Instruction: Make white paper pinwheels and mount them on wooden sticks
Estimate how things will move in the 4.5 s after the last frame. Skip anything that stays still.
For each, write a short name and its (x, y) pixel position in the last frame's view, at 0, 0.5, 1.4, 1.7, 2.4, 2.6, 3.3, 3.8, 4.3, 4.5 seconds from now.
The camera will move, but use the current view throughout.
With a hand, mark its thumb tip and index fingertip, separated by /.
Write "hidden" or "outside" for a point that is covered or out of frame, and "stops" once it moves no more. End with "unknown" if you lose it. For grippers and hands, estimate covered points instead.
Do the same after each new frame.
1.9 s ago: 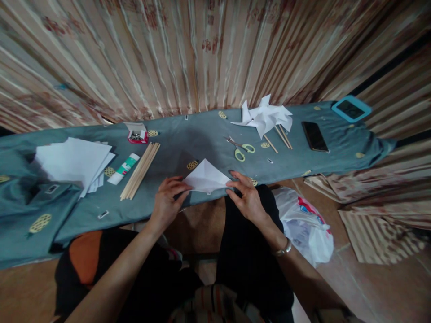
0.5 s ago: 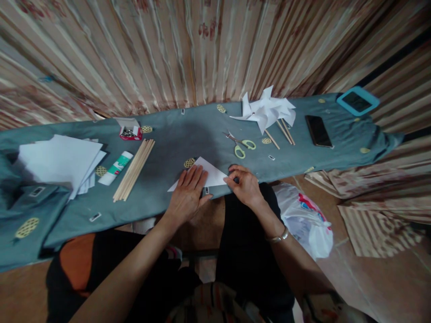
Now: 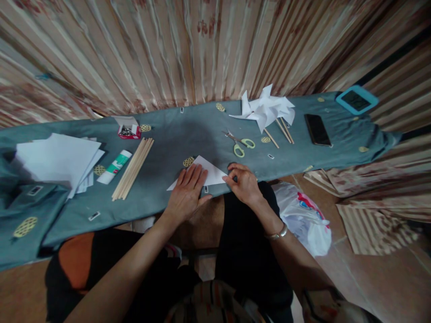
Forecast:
creased white paper square: (205, 174) (199, 172) (188, 171) (188, 172) (187, 175) (187, 174) (193, 160) (187, 168) (170, 148) (152, 139)
green-handled scissors: (238, 143) (238, 143) (238, 143) (238, 143) (238, 143) (238, 143) (238, 143) (238, 143) (235, 145) (230, 154)
left hand: (211, 195)/(206, 172) (193, 186)/(187, 164) (166, 186)/(183, 182) (163, 187)/(177, 180) (173, 182)/(173, 171) (168, 179)/(166, 164) (165, 160)/(163, 153) (175, 163)/(172, 161) (155, 151)/(149, 144) (139, 148)/(132, 140)
right hand: (224, 177)/(229, 183) (225, 177)/(227, 182) (211, 167)/(210, 165) (213, 169)/(211, 166) (208, 174)/(199, 166) (210, 173)/(205, 163) (214, 167)/(217, 159) (221, 162)/(219, 157) (235, 150)/(237, 149) (230, 155)/(233, 153)

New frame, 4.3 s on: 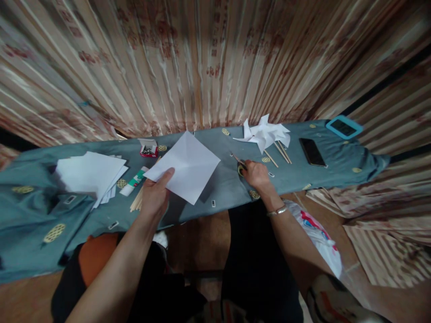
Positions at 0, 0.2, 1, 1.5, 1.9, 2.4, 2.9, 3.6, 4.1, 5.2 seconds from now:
creased white paper square: (187, 166) (174, 158) (154, 146) (172, 151) (174, 151) (175, 151) (175, 153) (174, 153) (176, 153) (182, 157)
green-handled scissors: (240, 163) (236, 171) (202, 199) (199, 196) (199, 196) (199, 196) (198, 196) (199, 196) (200, 195) (202, 193)
left hand: (175, 168)/(171, 162) (162, 165)/(158, 159) (143, 157)/(144, 151) (159, 163)/(161, 154) (161, 165)/(164, 154) (161, 165)/(165, 155) (161, 165)/(162, 154) (161, 165)/(163, 156) (164, 165)/(166, 157) (169, 169)/(172, 163)
right hand: (240, 168)/(242, 167) (236, 173)/(238, 170) (202, 206)/(195, 202) (196, 205)/(189, 200) (197, 204)/(189, 199) (198, 205)/(190, 200) (196, 208)/(190, 200) (195, 208)/(191, 199) stops

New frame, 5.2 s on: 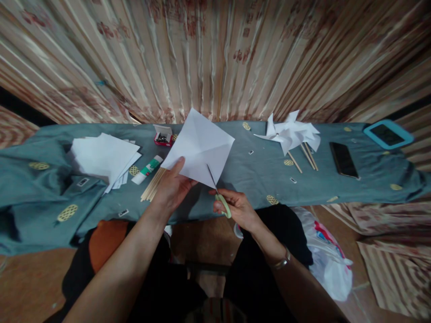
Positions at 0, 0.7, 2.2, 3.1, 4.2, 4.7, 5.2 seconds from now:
creased white paper square: (200, 150) (201, 150) (207, 155) (206, 155) (207, 156) (202, 153) (200, 158)
green-handled scissors: (218, 193) (218, 193) (221, 191) (220, 191) (221, 192) (219, 194) (256, 182)
left hand: (184, 161)/(189, 156) (188, 159)/(186, 156) (196, 162)/(193, 158) (196, 161)/(193, 160) (197, 162)/(194, 160) (190, 160)/(189, 157) (186, 159)/(184, 154)
right hand: (211, 206)/(207, 195) (213, 203)/(208, 196) (213, 203)/(213, 189) (212, 203)/(213, 189) (212, 202)/(214, 190) (213, 203)/(210, 190) (252, 189)/(243, 182)

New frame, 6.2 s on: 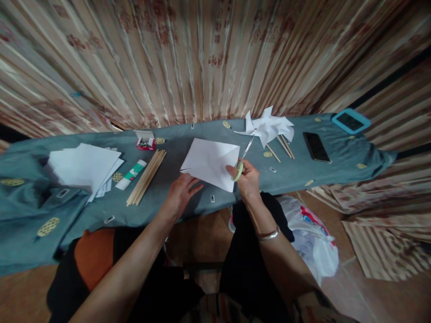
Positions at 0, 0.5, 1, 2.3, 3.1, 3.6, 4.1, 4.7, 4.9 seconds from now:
creased white paper square: (211, 162) (179, 156) (172, 149) (175, 150) (175, 150) (175, 151) (173, 151) (177, 154) (178, 154)
green-handled scissors: (242, 161) (219, 176) (206, 194) stops
left hand: (191, 171)/(195, 171) (184, 166)/(169, 154) (176, 162)/(152, 144) (179, 164)/(164, 151) (179, 164)/(166, 155) (177, 164)/(165, 154) (177, 164)/(163, 153) (181, 165)/(167, 154) (182, 167)/(169, 155)
right hand: (225, 166)/(231, 162) (210, 184)/(210, 180) (201, 210)/(201, 206) stops

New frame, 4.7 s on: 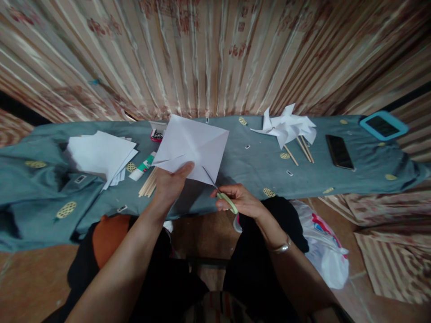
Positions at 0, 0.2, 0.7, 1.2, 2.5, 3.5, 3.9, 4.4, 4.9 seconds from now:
creased white paper square: (193, 148) (193, 148) (192, 148) (194, 148) (199, 154) (200, 154) (199, 154) (202, 157) (201, 157)
left hand: (196, 161)/(182, 148) (197, 163)/(184, 149) (197, 162)/(183, 147) (197, 163)/(185, 150) (199, 167)/(188, 152) (200, 168)/(190, 153) (200, 168)/(192, 155) (202, 171)/(195, 157) (202, 171)/(194, 156)
right hand: (213, 207)/(211, 201) (213, 207)/(211, 201) (213, 208)/(211, 200) (213, 208)/(212, 200) (212, 206)/(211, 197) (211, 205)/(208, 191) (213, 205)/(210, 196) stops

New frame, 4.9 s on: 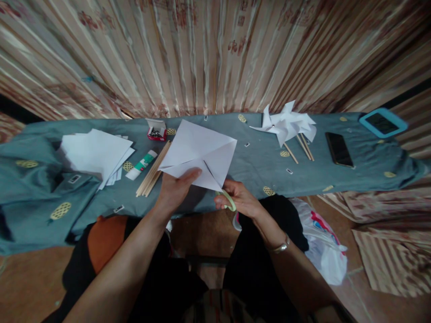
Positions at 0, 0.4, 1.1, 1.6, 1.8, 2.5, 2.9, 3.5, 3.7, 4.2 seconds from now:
creased white paper square: (199, 155) (199, 154) (198, 154) (189, 148) (187, 147) (214, 173) (214, 176) (228, 150) (223, 147) (199, 154)
green-handled scissors: (222, 189) (221, 189) (221, 188) (221, 190) (231, 187) (257, 158) (250, 165) (266, 158) (258, 161) (232, 170)
left hand: (201, 170)/(192, 155) (201, 169)/(192, 155) (201, 169)/(193, 153) (193, 161)/(179, 146) (191, 161)/(177, 146) (208, 180)/(201, 166) (210, 179)/(205, 173) (224, 184)/(224, 176) (233, 190)/(225, 173) (201, 164)/(196, 157)
right hand: (210, 203)/(209, 193) (210, 202)/(206, 193) (210, 202)/(207, 195) (217, 206)/(212, 198) (228, 198)/(221, 193) (243, 164)/(241, 160) (235, 174)/(237, 167) (250, 158)/(254, 157) (241, 161)/(244, 160) (215, 175)/(221, 172)

